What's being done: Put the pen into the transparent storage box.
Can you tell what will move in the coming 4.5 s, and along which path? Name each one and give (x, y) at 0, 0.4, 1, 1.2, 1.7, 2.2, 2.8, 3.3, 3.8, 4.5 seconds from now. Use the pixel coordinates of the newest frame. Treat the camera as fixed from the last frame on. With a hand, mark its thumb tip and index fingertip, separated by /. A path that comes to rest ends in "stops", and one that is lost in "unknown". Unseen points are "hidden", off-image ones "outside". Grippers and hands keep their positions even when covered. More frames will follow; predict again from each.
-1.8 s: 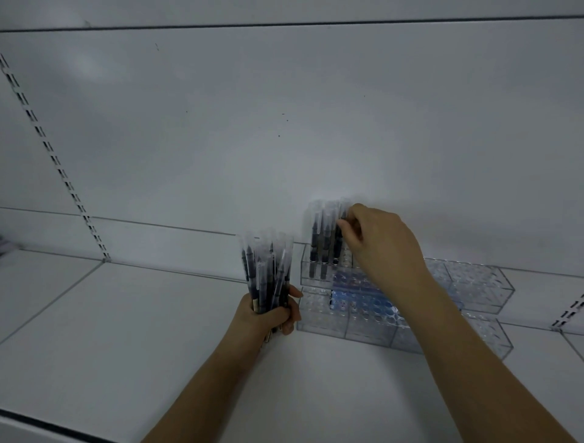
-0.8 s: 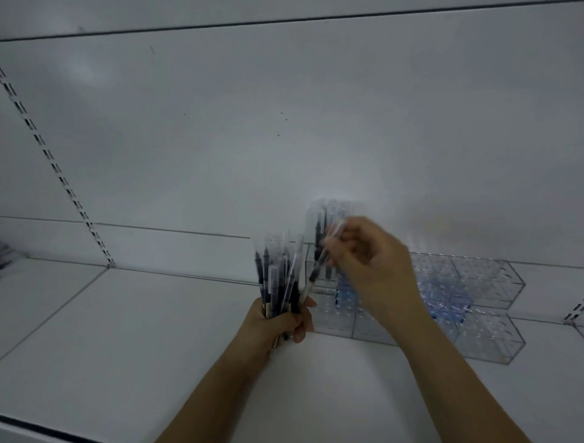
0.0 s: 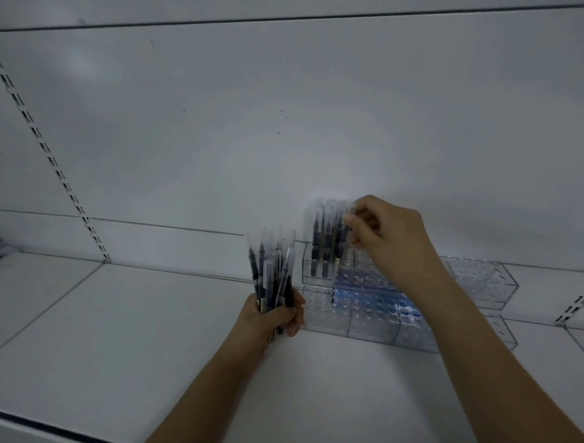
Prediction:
bunch of black pens: (273, 281) (273, 282) (280, 290) (285, 295) (280, 290) (279, 290) (281, 292) (286, 293) (275, 284) (274, 282)
black pen with clear cap: hidden hidden hidden (305, 291) (391, 216) (364, 212) (349, 237) (351, 231) hidden hidden
black pen with clear cap: hidden hidden hidden hidden hidden hidden hidden (309, 293) (372, 219) (354, 235)
left hand: (295, 313)/(300, 306) (298, 315)/(302, 307) (308, 320)/(313, 316) (314, 323)/(317, 320) (305, 320)/(310, 317) (305, 319)/(309, 316) (308, 321)/(312, 318) (311, 321)/(316, 320) (303, 306)/(291, 315) (299, 289)/(288, 310)
right hand: (348, 214)/(350, 220) (346, 217)/(356, 227) (301, 272)/(306, 261) (301, 288)/(305, 273) (404, 195)/(396, 203) (372, 194)/(370, 205) (348, 217)/(357, 227) (309, 274)/(314, 280) (384, 196)/(381, 204) (356, 211)/(366, 224)

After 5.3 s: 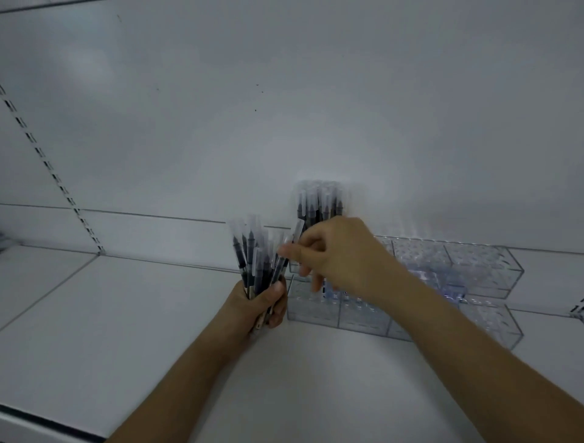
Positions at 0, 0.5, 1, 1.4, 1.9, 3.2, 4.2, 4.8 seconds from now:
bunch of black pens: (256, 271) (253, 272) (254, 271) (256, 274) (258, 276) (294, 257) (291, 257) (282, 252)
black pen with clear cap: (282, 264) (292, 240) (350, 208) (344, 223) (340, 238) hidden hidden hidden
black pen with clear cap: hidden hidden hidden hidden hidden hidden (325, 236) (356, 224)
left hand: (289, 283)/(280, 300) (286, 287)/(280, 304) (286, 286)/(267, 306) (288, 289)/(270, 308) (285, 284)/(277, 306) (319, 269)/(316, 295) (317, 268)/(321, 279) (310, 261)/(303, 281)
right hand: (278, 245)/(295, 262) (292, 221)/(297, 229) (354, 186)/(360, 189) (341, 205)/(350, 208) (317, 215)/(343, 236) (348, 194)/(359, 209) (320, 223)/(328, 232) (352, 195)/(362, 208)

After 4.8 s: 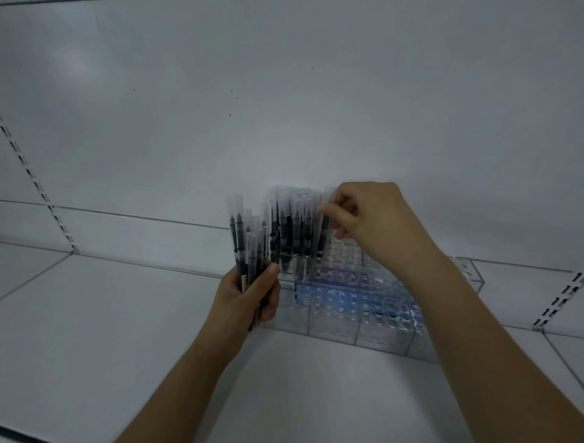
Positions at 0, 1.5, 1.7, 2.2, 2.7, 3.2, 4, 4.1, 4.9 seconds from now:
bunch of black pens: (250, 255) (268, 270) (264, 265) (264, 267) (269, 269) (269, 267) (275, 267) (273, 267) (274, 273)
black pen with clear cap: hidden (308, 230) (349, 196) (324, 230) hidden hidden hidden hidden hidden
black pen with clear cap: hidden hidden hidden hidden (283, 270) (343, 206) (336, 225) (334, 225) hidden
left hand: (277, 265)/(270, 285) (291, 283)/(289, 300) (288, 280)/(281, 297) (288, 280)/(280, 297) (292, 284)/(288, 295) (289, 275)/(283, 300) (291, 285)/(294, 298) (294, 283)/(295, 298) (297, 287)/(295, 301)
right hand: (320, 202)/(331, 215) (315, 198)/(321, 211) (355, 178)/(359, 191) (322, 212)/(336, 223) (285, 235)/(308, 252) (358, 172)/(361, 179) (338, 197)/(347, 216) (334, 193)/(346, 218) (290, 249)/(295, 251)

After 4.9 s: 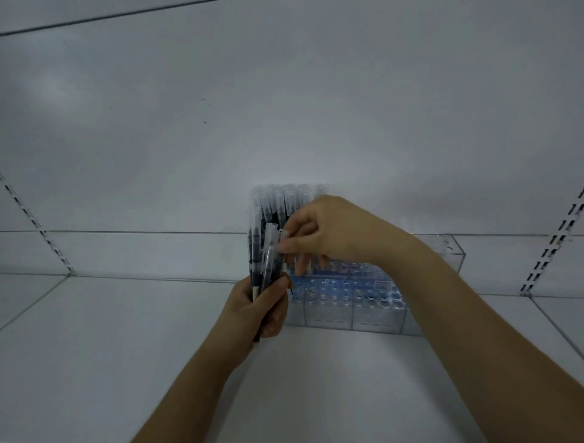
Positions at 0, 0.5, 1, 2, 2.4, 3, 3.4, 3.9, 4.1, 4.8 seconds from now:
black pen with clear cap: (277, 261) (332, 197) (320, 225) hidden hidden hidden hidden hidden hidden hidden
black pen with clear cap: hidden hidden hidden (320, 216) (335, 193) (321, 225) hidden hidden hidden hidden
black pen with clear cap: hidden hidden hidden hidden hidden hidden hidden (279, 258) (283, 258) (344, 193)
left hand: (288, 280)/(288, 294) (285, 276)/(287, 291) (286, 280)/(291, 291) (277, 270)/(288, 292) (278, 271)/(289, 293) (280, 271)/(290, 292) (279, 270)/(291, 292) (281, 270)/(296, 293) (283, 274)/(296, 293) (277, 272)/(292, 293)
right hand: (276, 244)/(282, 245) (340, 165)/(340, 171) (314, 194)/(320, 205) (324, 177)/(333, 181) (342, 159)/(342, 163) (314, 193)/(321, 200) (293, 210)/(323, 229) (279, 236)/(286, 236) (271, 242)/(284, 238) (346, 163)/(349, 168)

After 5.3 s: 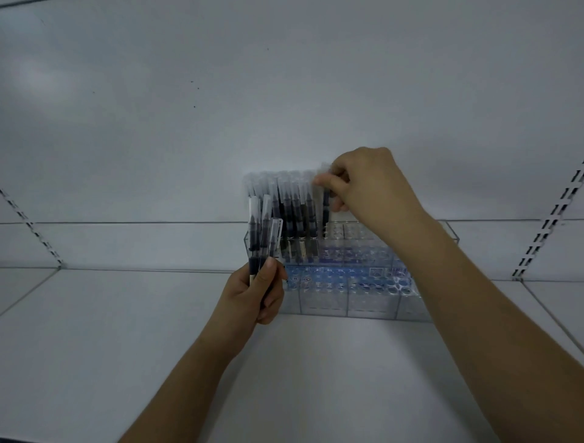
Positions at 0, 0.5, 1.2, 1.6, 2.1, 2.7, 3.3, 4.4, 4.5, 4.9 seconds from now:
black pen with clear cap: hidden hidden hidden (285, 228) (333, 185) (326, 213) hidden hidden hidden hidden
black pen with clear cap: hidden hidden hidden hidden hidden hidden (296, 222) (327, 220) (327, 220) hidden
left hand: (272, 260)/(287, 281) (273, 260)/(289, 282) (274, 259)/(288, 282) (282, 263)/(290, 283) (278, 257)/(278, 290) (273, 259)/(289, 284) (276, 260)/(300, 273) (273, 259)/(274, 286) (274, 259)/(275, 287) (274, 257)/(285, 283)
right hand: (313, 175)/(329, 190) (325, 177)/(329, 188) (298, 199)/(319, 214) (292, 198)/(297, 202) (348, 151)/(354, 163) (324, 186)/(337, 201) (297, 189)/(303, 200) (320, 198)/(347, 220) (319, 209)/(349, 230) (277, 226)/(288, 236)

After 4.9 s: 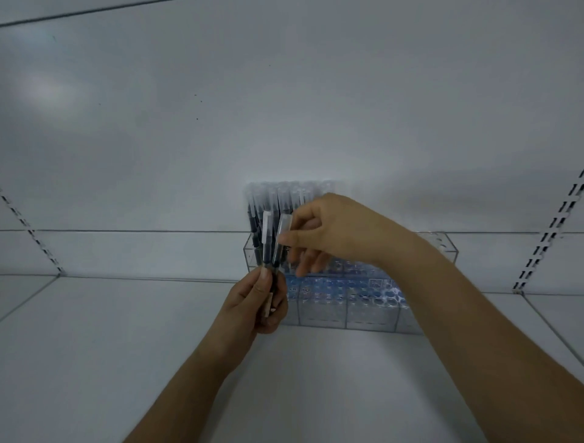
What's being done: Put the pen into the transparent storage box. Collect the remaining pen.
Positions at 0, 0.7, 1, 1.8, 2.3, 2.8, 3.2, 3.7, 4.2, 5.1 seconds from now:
black pen with clear cap: (278, 255) (347, 187) (346, 190) (340, 206) (337, 215) hidden hidden hidden hidden hidden
black pen with clear cap: hidden (275, 256) (278, 258) (280, 260) (351, 188) (336, 224) (336, 224) hidden hidden hidden
left hand: (273, 268)/(284, 294) (277, 276)/(294, 289) (278, 277)/(296, 289) (282, 277)/(298, 288) (294, 289)/(302, 286) (299, 300)/(303, 293) (266, 310)/(270, 293) (118, 358)/(124, 324) outside outside
right hand: (276, 237)/(287, 246) (350, 162)/(360, 173) (349, 166)/(358, 178) (288, 235)/(301, 247) (357, 150)/(359, 169) (330, 202)/(345, 223) (334, 185)/(353, 212) (55, 273)/(69, 233) outside outside

